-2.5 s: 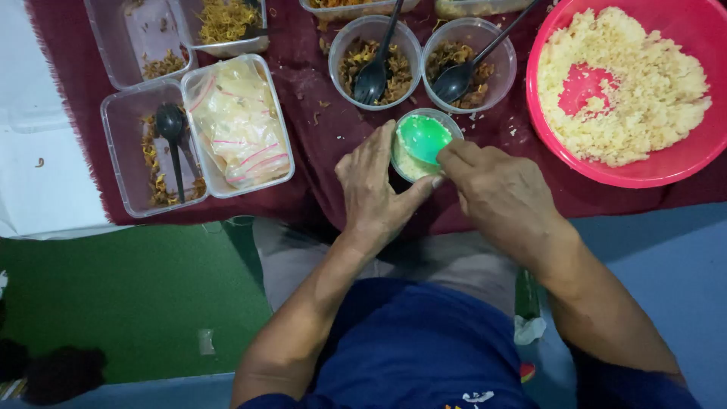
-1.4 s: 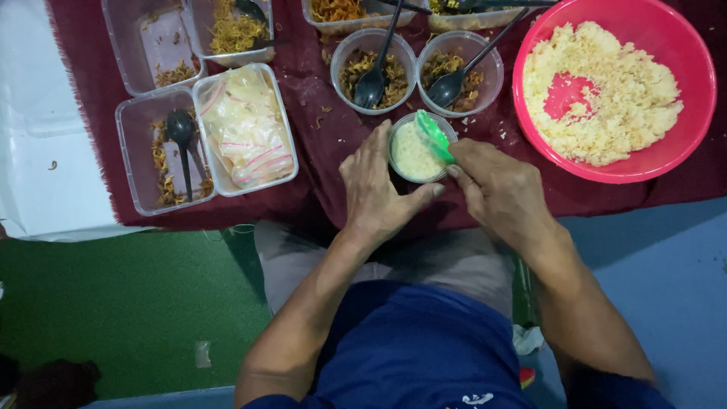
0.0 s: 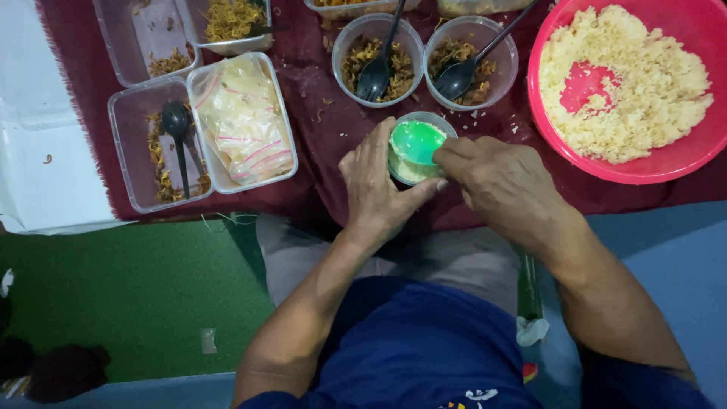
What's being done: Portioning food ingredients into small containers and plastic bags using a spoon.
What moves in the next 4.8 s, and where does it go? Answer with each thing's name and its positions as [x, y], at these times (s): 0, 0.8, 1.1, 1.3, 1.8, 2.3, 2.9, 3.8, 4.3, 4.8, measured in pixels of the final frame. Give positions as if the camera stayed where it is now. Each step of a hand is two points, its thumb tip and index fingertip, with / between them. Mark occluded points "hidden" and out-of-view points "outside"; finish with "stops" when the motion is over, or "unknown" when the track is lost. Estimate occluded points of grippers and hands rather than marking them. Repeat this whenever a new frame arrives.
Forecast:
green plastic spoon: [423, 144] [432, 139] [439, 165] [449, 144] [425, 148] [424, 147] [431, 154] [429, 146] [429, 147] [436, 148]
left hand: [444, 186]/[393, 121] [449, 194]/[389, 118] [449, 202]/[385, 114] [451, 200]/[387, 115] [445, 191]/[394, 122] [447, 190]/[397, 120] [442, 194]/[390, 118] [444, 191]/[397, 124] [444, 189]/[398, 123] [438, 184]/[396, 122]
right hand: [463, 177]/[443, 169] [455, 168]/[442, 157] [457, 186]/[445, 172] [462, 173]/[456, 160] [453, 179]/[441, 172] [454, 178]/[441, 174] [447, 182]/[437, 171] [462, 180]/[448, 172] [462, 173]/[440, 166] [458, 176]/[446, 165]

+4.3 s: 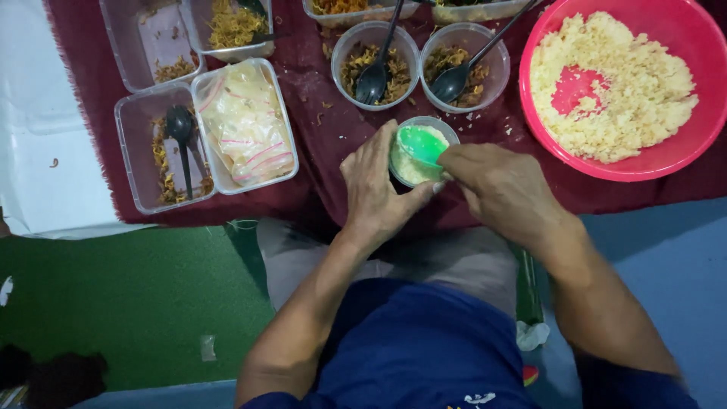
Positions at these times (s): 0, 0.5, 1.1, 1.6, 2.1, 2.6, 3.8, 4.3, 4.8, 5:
green plastic spoon: [425, 147] [431, 147] [423, 143] [429, 159] [433, 142] [428, 142] [428, 146] [423, 146] [433, 152] [436, 158]
left hand: [440, 188]/[394, 124] [434, 183]/[392, 124] [437, 183]/[393, 123] [442, 201]/[392, 120] [438, 182]/[396, 124] [437, 182]/[398, 125] [435, 185]/[393, 123] [435, 183]/[390, 123] [432, 187]/[391, 121] [443, 205]/[394, 121]
right hand: [456, 171]/[435, 166] [452, 174]/[441, 164] [456, 173]/[438, 161] [442, 187]/[435, 178] [461, 176]/[447, 165] [465, 174]/[449, 167] [459, 179]/[443, 166] [458, 182]/[442, 165] [445, 179]/[436, 170] [449, 185]/[438, 177]

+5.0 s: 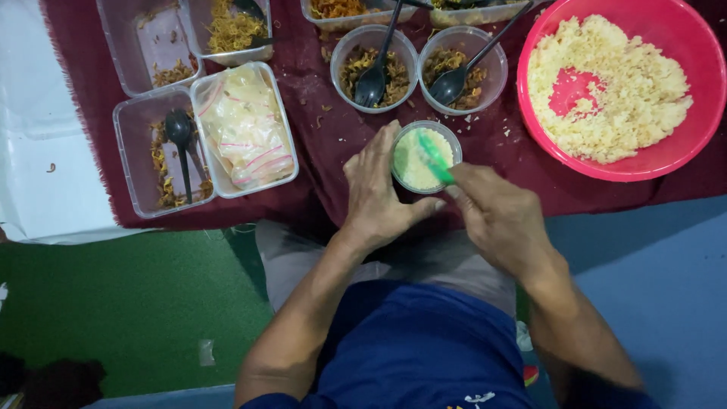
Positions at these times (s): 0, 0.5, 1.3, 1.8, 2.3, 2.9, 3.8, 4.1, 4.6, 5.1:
left hand: [443, 207]/[393, 124] [443, 195]/[394, 127] [441, 194]/[400, 129] [440, 199]/[395, 127] [444, 204]/[392, 123] [443, 199]/[400, 129] [442, 205]/[397, 127] [443, 205]/[398, 128] [439, 194]/[404, 130] [439, 192]/[404, 131]
right hand: [449, 187]/[438, 179] [454, 179]/[444, 171] [464, 185]/[448, 172] [451, 192]/[439, 183] [441, 186]/[433, 177] [453, 183]/[441, 170] [446, 186]/[434, 172] [441, 191]/[433, 173] [454, 183]/[449, 177] [464, 176]/[452, 170]

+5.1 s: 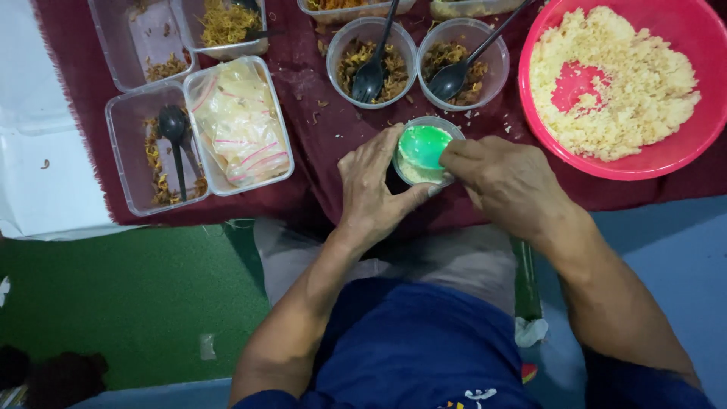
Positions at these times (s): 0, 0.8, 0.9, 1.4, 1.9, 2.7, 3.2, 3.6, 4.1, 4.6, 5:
green plastic spoon: [427, 149] [440, 146] [438, 143] [430, 144] [436, 153] [442, 151] [430, 151] [428, 157] [432, 153] [427, 151] [433, 158]
right hand: [461, 174]/[449, 168] [455, 176]/[448, 165] [455, 176]/[448, 163] [453, 170]/[446, 166] [444, 180]/[437, 172] [457, 178]/[452, 169] [458, 181]/[449, 178] [443, 186]/[435, 179] [453, 183]/[445, 177] [450, 181]/[438, 172] [445, 187]/[433, 175]

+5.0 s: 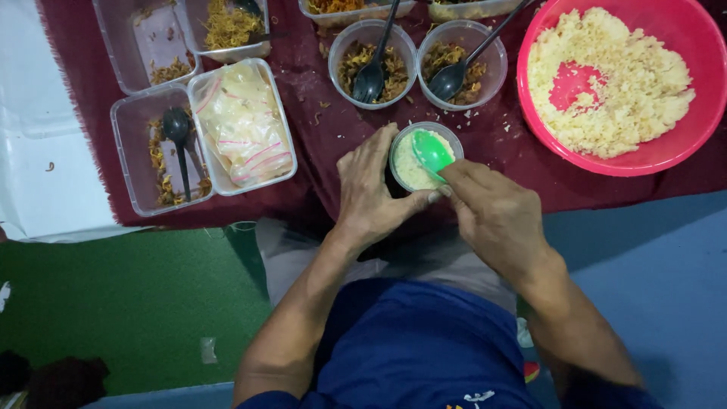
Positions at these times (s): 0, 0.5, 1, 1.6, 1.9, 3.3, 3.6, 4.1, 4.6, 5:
left hand: [438, 200]/[395, 127] [432, 197]/[399, 131] [439, 202]/[395, 126] [433, 197]/[400, 131] [432, 195]/[398, 131] [425, 189]/[399, 130] [434, 199]/[393, 129] stops

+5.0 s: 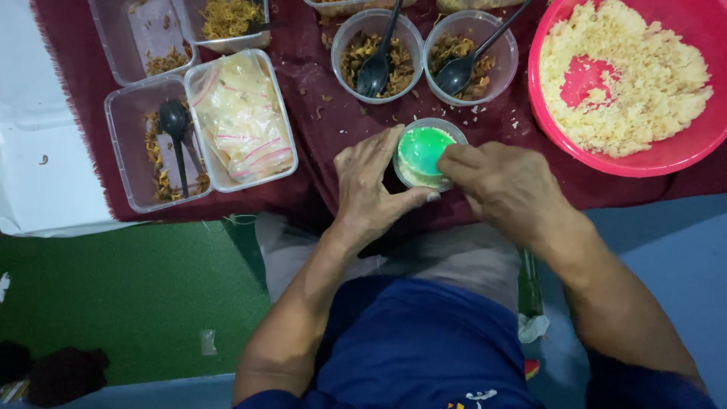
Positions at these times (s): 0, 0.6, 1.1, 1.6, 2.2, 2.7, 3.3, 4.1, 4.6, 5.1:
green plastic spoon: [428, 152] [429, 160] [435, 150] [431, 148] [436, 160] [436, 147] [433, 147] [453, 153] [432, 155] [428, 153]
right hand: [461, 182]/[443, 171] [438, 190]/[431, 177] [455, 183]/[447, 173] [457, 172]/[454, 172] [445, 189]/[438, 179] [458, 180]/[452, 177] [457, 173]/[447, 167] [460, 179]/[452, 172] [452, 184]/[448, 179] [462, 176]/[452, 169]

